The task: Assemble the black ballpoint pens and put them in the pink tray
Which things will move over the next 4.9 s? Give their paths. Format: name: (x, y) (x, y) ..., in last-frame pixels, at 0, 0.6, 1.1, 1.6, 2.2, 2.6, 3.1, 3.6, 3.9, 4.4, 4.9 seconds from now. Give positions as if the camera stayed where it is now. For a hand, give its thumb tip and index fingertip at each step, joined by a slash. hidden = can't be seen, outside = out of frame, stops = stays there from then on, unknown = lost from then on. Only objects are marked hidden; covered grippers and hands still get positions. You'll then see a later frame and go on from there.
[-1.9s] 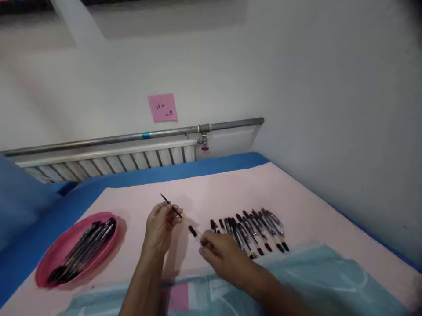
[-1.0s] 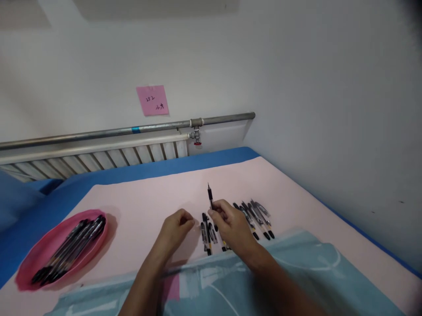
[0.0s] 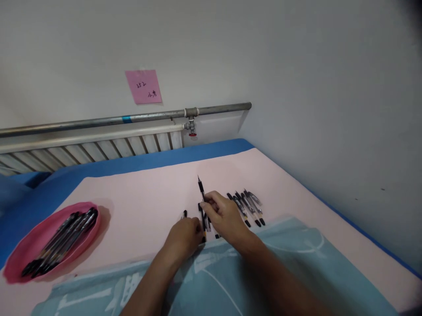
clear pen barrel with black grip: (205, 199) (204, 200) (188, 218) (189, 217) (191, 215) (190, 212) (194, 209) stops
left hand: (201, 232)/(202, 235) (201, 229)/(201, 236) (169, 192)/(169, 189) (173, 194)/(175, 192) (178, 194)/(177, 197) (177, 194)/(177, 197) (179, 194)/(178, 197) (181, 195)/(181, 198) stops
right hand: (203, 202)/(202, 203) (202, 204)/(202, 204) (190, 223)/(189, 227) (192, 222)/(190, 226) (193, 218)/(190, 220) (194, 214)/(190, 217) (196, 211)/(193, 213) (198, 209)/(196, 212) (197, 211)/(196, 211) (197, 210)/(197, 215) (196, 209)/(196, 216)

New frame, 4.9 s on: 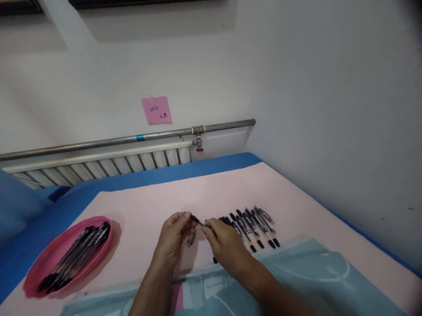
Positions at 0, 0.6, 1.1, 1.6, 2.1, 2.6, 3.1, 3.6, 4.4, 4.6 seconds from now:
clear pen cap with black clip: (191, 238) (191, 238) (191, 238) (191, 238) (191, 238) (191, 238) (182, 216) (180, 213) (185, 215) (190, 217)
left hand: (192, 211)/(191, 216) (192, 212)/(191, 218) (193, 212)/(191, 220) (192, 212)/(190, 220) (193, 213)/(192, 219) (191, 226)/(187, 230) (185, 214)/(186, 218) (178, 211)/(179, 209) (188, 213)/(186, 213) (193, 215)/(191, 214)

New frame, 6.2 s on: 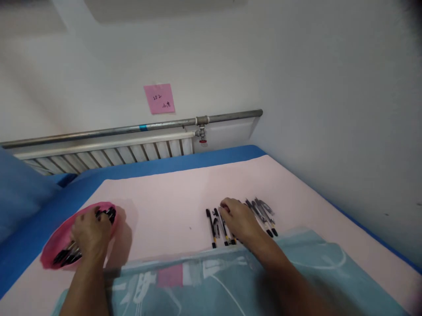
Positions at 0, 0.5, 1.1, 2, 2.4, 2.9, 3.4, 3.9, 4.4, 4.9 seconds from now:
clear pen barrel with black grip: (211, 227) (211, 227) (204, 223) (221, 208) (221, 208) (204, 211) (203, 216) (200, 218) (204, 219) (228, 201)
thin black ink refill: hidden hidden (212, 227) (207, 230) (195, 215) (188, 207) (174, 196) (176, 195) (186, 198) hidden
left hand: (101, 213)/(97, 207) (204, 215)/(202, 217) (201, 211)/(201, 218) (207, 222)/(205, 229) (193, 220)/(193, 222) (192, 208)/(190, 206) (175, 195)/(175, 193) (177, 193)/(176, 192) (189, 197)/(189, 199) (206, 214)/(208, 213)
right hand: (223, 207)/(221, 210) (222, 211)/(221, 215) (217, 212)/(217, 218) (218, 210)/(214, 207) (218, 209)/(215, 208) (207, 214)/(210, 220) (205, 216)/(207, 224) (202, 219)/(202, 225) (203, 218)/(202, 223) (221, 199)/(219, 200)

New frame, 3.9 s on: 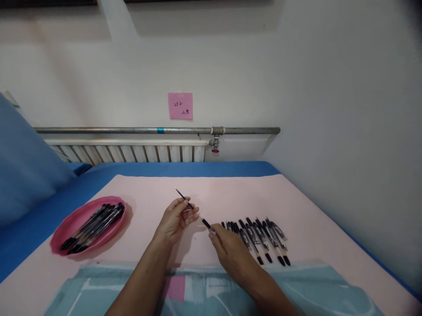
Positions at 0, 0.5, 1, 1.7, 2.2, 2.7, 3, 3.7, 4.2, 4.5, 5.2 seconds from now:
clear pen barrel with black grip: (214, 232) (216, 233) (243, 218) (243, 218) (241, 218) (232, 222) (218, 231) (220, 231) (221, 231) (221, 231) (242, 217)
thin black ink refill: (187, 202) (198, 207) hidden hidden hidden hidden hidden hidden hidden hidden hidden
small metal pen tip: hidden hidden hidden hidden hidden (205, 221) (201, 211) (206, 216) (208, 215) (216, 209) (233, 196)
left hand: (189, 200)/(188, 199) (201, 207)/(200, 208) (215, 227)/(217, 226) (221, 228)/(225, 229) (218, 224)/(217, 228) (202, 221)/(203, 222) (199, 209)/(197, 206) (207, 213)/(204, 211) (210, 213)/(207, 215) (211, 214)/(210, 217) (221, 227)/(219, 231)
right hand: (212, 232)/(210, 238) (212, 231)/(210, 236) (235, 215)/(232, 214) (235, 215)/(232, 215) (234, 216)/(229, 216) (227, 220)/(224, 225) (213, 229)/(211, 238) (213, 229)/(218, 241) (216, 228)/(214, 235) (216, 229)/(213, 233) (237, 212)/(233, 220)

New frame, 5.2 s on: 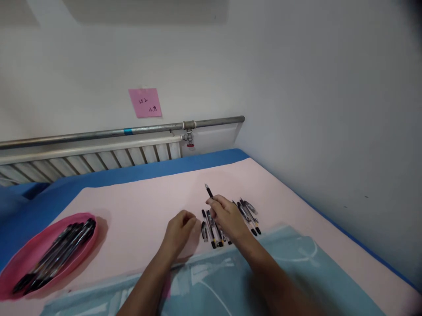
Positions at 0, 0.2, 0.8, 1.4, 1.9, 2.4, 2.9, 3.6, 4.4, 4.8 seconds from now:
clear pen barrel with black grip: (214, 203) (213, 203) (196, 221) (194, 219) (192, 220) (192, 218) (191, 217) (192, 219) (205, 206) (191, 221)
small metal pen tip: (206, 185) (204, 187) hidden hidden hidden hidden hidden hidden (192, 192) (177, 210)
clear pen cap with black clip: (204, 232) (204, 232) (204, 232) (204, 232) (204, 232) (204, 232) (204, 232) (204, 232) (190, 222) (163, 201)
left hand: (198, 217)/(198, 220) (205, 228)/(202, 230) (184, 203)/(184, 208) (183, 204)/(183, 207) (179, 203)/(178, 206) (178, 202)/(176, 205) (177, 202)/(176, 205) (179, 204)/(177, 209) (195, 224)/(192, 224) (165, 203)/(166, 199)
right hand: (210, 200)/(208, 208) (210, 199)/(208, 209) (191, 220)/(190, 227) (191, 219)/(192, 226) (191, 224)/(192, 222) (193, 222)/(193, 225) (192, 221)/(192, 228) (192, 222)/(194, 229) (203, 209)/(201, 207) (189, 223)/(187, 227)

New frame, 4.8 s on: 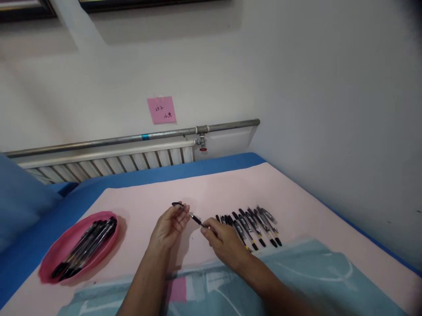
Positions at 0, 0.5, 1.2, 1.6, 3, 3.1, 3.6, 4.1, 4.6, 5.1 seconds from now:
clear pen cap with black clip: (179, 205) (183, 207) (191, 212) (197, 214) hidden hidden hidden hidden hidden hidden
clear pen barrel with black grip: hidden hidden hidden hidden (223, 236) (223, 236) (213, 234) (226, 208) (228, 206) (210, 228)
thin black ink refill: hidden hidden hidden hidden hidden hidden (224, 228) (224, 228) (224, 233) (190, 216)
left hand: (180, 206)/(180, 203) (187, 208)/(186, 203) (195, 206)/(196, 209) (203, 210)/(204, 214) (147, 208)/(146, 201) (171, 204)/(171, 199) (197, 221)/(198, 218) (216, 225)/(216, 224) (217, 236)/(215, 233) (188, 217)/(191, 217)
right hand: (203, 228)/(201, 232) (205, 226)/(203, 230) (205, 226)/(203, 229) (207, 226)/(207, 232) (232, 221)/(229, 225) (229, 225)/(227, 230) (217, 241)/(216, 242) (228, 212)/(227, 211) (228, 211)/(229, 209) (209, 225)/(209, 228)

